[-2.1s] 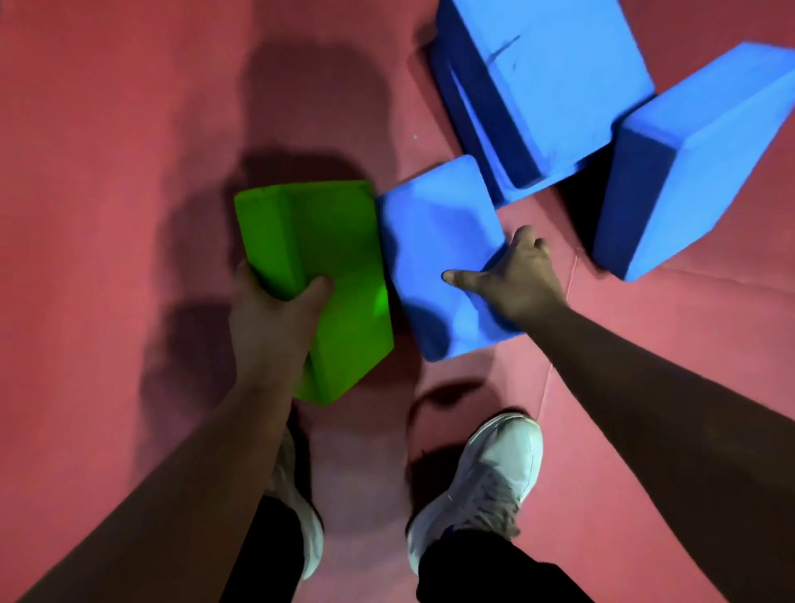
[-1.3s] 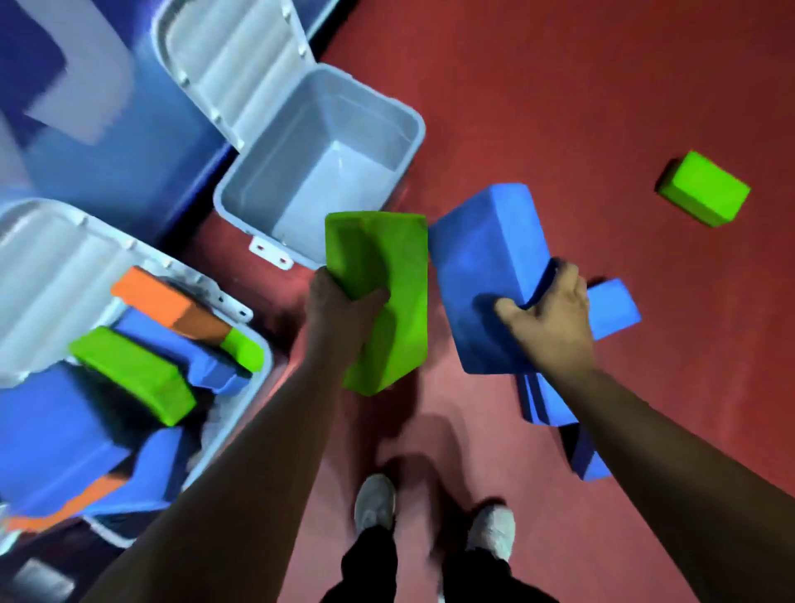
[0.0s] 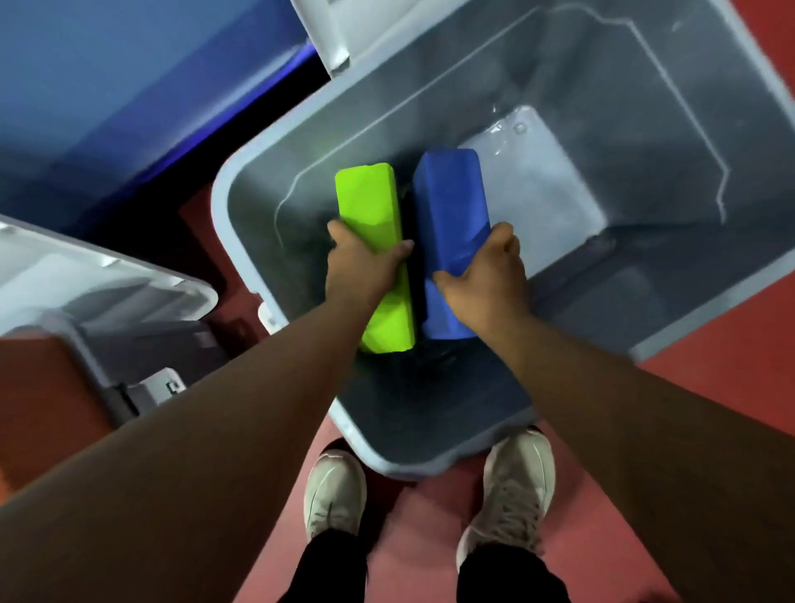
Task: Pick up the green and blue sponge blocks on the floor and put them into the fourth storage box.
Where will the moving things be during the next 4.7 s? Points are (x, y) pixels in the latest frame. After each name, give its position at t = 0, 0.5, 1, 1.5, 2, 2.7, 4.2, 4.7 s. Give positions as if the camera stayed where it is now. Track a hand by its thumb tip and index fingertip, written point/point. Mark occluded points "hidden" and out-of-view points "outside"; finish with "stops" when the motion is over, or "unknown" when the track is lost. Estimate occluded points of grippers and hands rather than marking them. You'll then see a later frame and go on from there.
green sponge block: (375, 255) (389, 269) (376, 222) stops
blue sponge block: (452, 239) (474, 237) stops
blue sponge block: outside outside outside outside outside outside outside (300, 211)
blue sponge block: outside outside outside outside outside outside hidden (698, 193)
left hand: (408, 240)/(352, 236) (421, 205)/(375, 161) unknown
right hand: (436, 270)/(484, 245) (550, 234)/(601, 201) unknown

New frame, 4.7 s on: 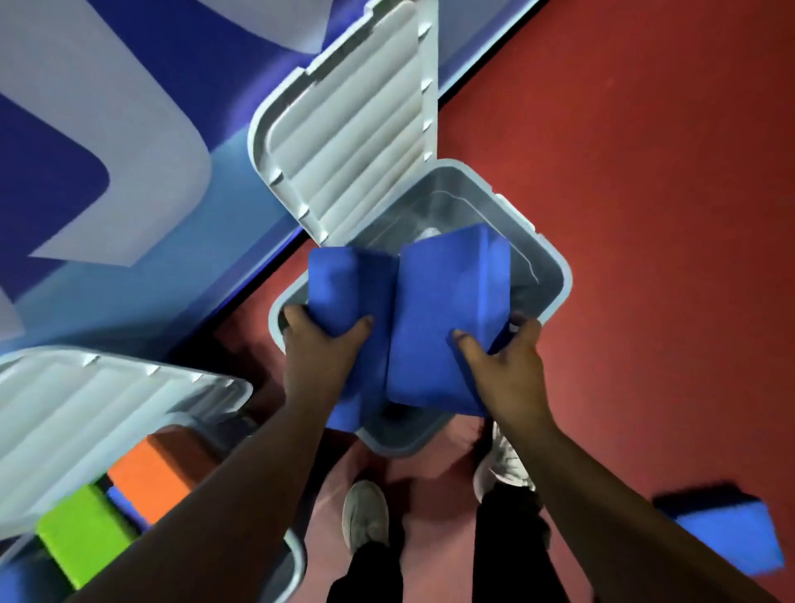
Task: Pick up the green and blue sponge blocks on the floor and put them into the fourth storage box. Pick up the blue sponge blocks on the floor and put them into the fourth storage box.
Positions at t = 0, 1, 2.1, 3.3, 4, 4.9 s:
blue sponge block: (352, 333) (427, 294) (433, 298) stops
blue sponge block: (450, 318) (458, 273) (737, 417) hidden hidden hidden
blue sponge block: outside outside outside (669, 600) (676, 478) outside
blue sponge block: (728, 537) (728, 537) (728, 537) (728, 537) (735, 544) outside
left hand: (374, 317)/(317, 316) (428, 310)/(410, 293) outside outside (708, 497)/(695, 473) outside
right hand: (459, 333)/(502, 318) (472, 300)/(469, 281) outside outside (730, 549)/(699, 553) outside

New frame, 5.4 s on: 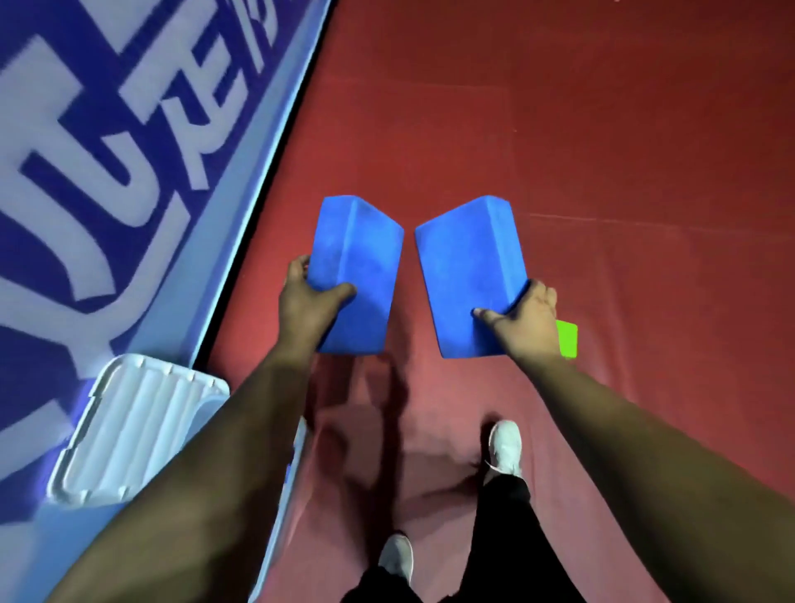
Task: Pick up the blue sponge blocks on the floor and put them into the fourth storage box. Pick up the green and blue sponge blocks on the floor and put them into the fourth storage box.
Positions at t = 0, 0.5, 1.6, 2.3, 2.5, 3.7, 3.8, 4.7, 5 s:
blue sponge block: (355, 274) (244, 313) (176, 447) (220, 442) (220, 448) (220, 448) (220, 448) hidden hidden
blue sponge block: (472, 276) (335, 239) (207, 388) (236, 420) (257, 422) (257, 422) (257, 422) hidden hidden
left hand: (354, 288)/(324, 261) (253, 322)/(194, 334) (190, 440)/(161, 474) (244, 454)/(226, 453) (218, 455)/(203, 471) outside (375, 547)/(424, 586) (756, 227)/(750, 229) (668, 266)/(664, 264)
right hand: (476, 312)/(518, 295) (366, 259)/(372, 218) (217, 382)/(223, 361) (250, 419)/(243, 414) (234, 412)/(238, 403) outside (75, 544)/(31, 584) (710, 304)/(703, 342) (669, 337)/(670, 361)

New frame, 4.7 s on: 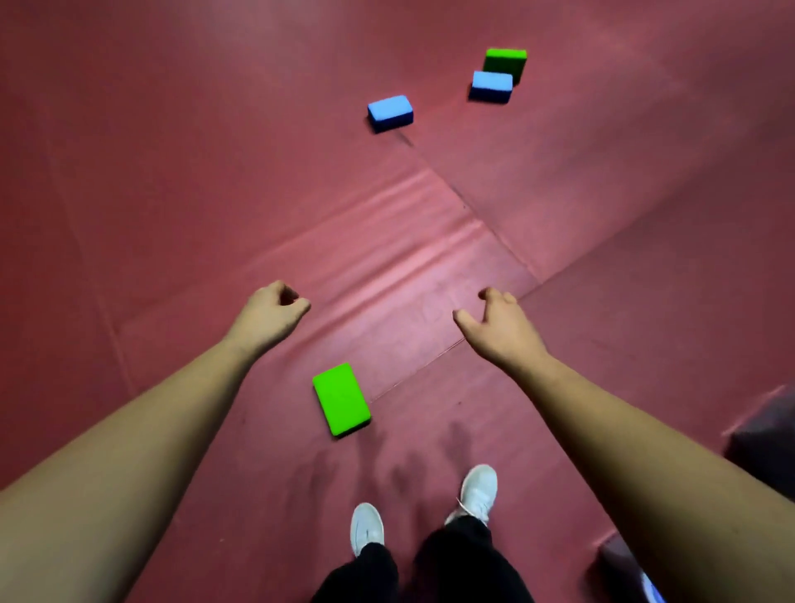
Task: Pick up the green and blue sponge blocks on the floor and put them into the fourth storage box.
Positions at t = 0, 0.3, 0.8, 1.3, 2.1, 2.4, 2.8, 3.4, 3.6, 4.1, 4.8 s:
green sponge block: (340, 399) (340, 399) (340, 399) (318, 364) (242, 96) (304, 12) outside outside outside (370, 19) (365, 66)
left hand: (305, 302)/(298, 305) (295, 346)/(289, 350) (322, 406)/(320, 414) (301, 382)/(299, 379) (209, 121)/(220, 126) (270, 23)/(273, 26) outside outside outside (367, 18)/(357, 16) (363, 67)/(354, 62)
right hand: (459, 311)/(482, 301) (393, 316)/(405, 306) (356, 393)/(363, 392) (328, 361)/(337, 361) (268, 88)/(277, 83) (330, 1)/(336, 1) outside outside outside (401, 38)/(403, 50) (385, 100)/(390, 112)

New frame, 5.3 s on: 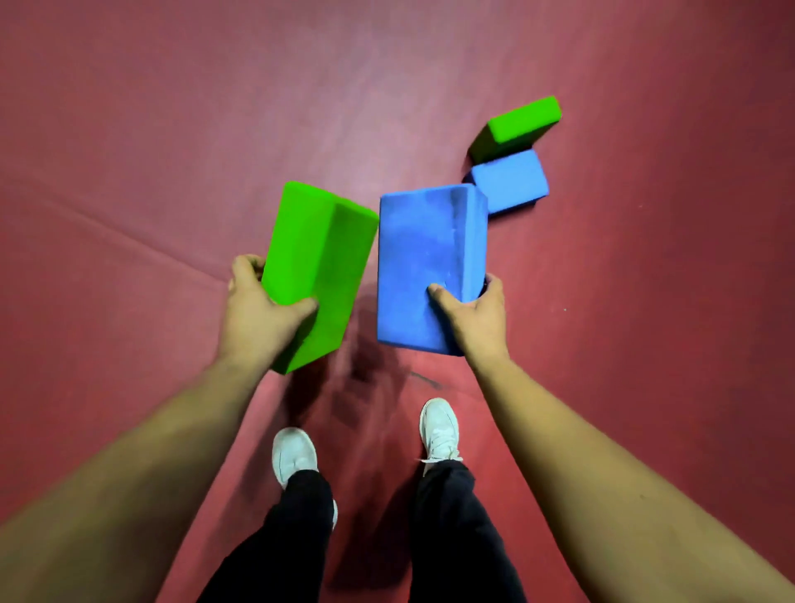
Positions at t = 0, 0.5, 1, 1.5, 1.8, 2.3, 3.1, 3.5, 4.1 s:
green sponge block: (317, 274) hidden hidden hidden outside outside outside outside outside
blue sponge block: (431, 269) outside outside outside outside outside outside outside outside
right hand: (432, 286)/(471, 278) outside unknown

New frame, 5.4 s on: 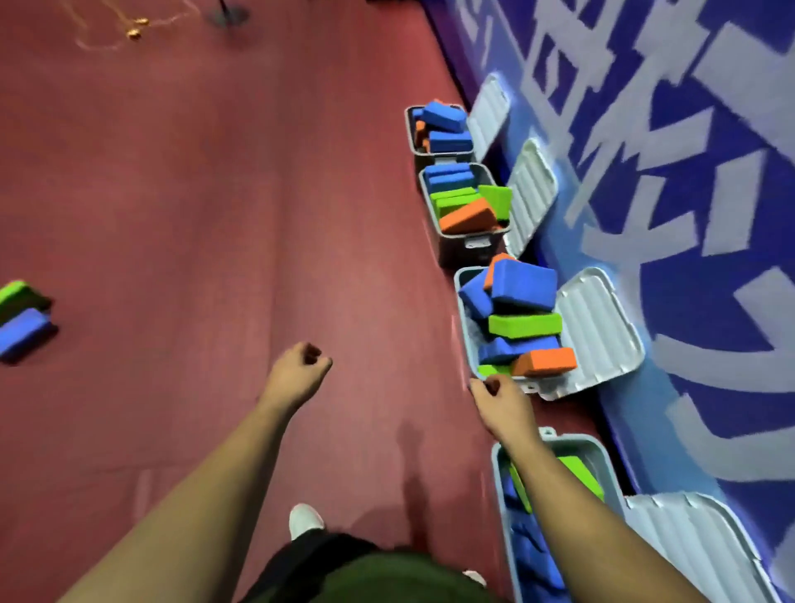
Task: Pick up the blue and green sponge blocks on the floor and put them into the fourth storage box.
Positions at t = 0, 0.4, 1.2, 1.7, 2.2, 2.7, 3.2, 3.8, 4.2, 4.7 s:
blue sponge block: (24, 334) (24, 334) (24, 334) (24, 334) (24, 334) (24, 334) (24, 334) outside outside outside
left hand: (328, 357)/(320, 357) (59, 458)/(51, 470) outside outside outside outside outside outside outside outside
right hand: (471, 383)/(479, 391) (230, 355)/(244, 362) (54, 254)/(71, 255) outside outside outside outside/(0, 300) outside outside outside

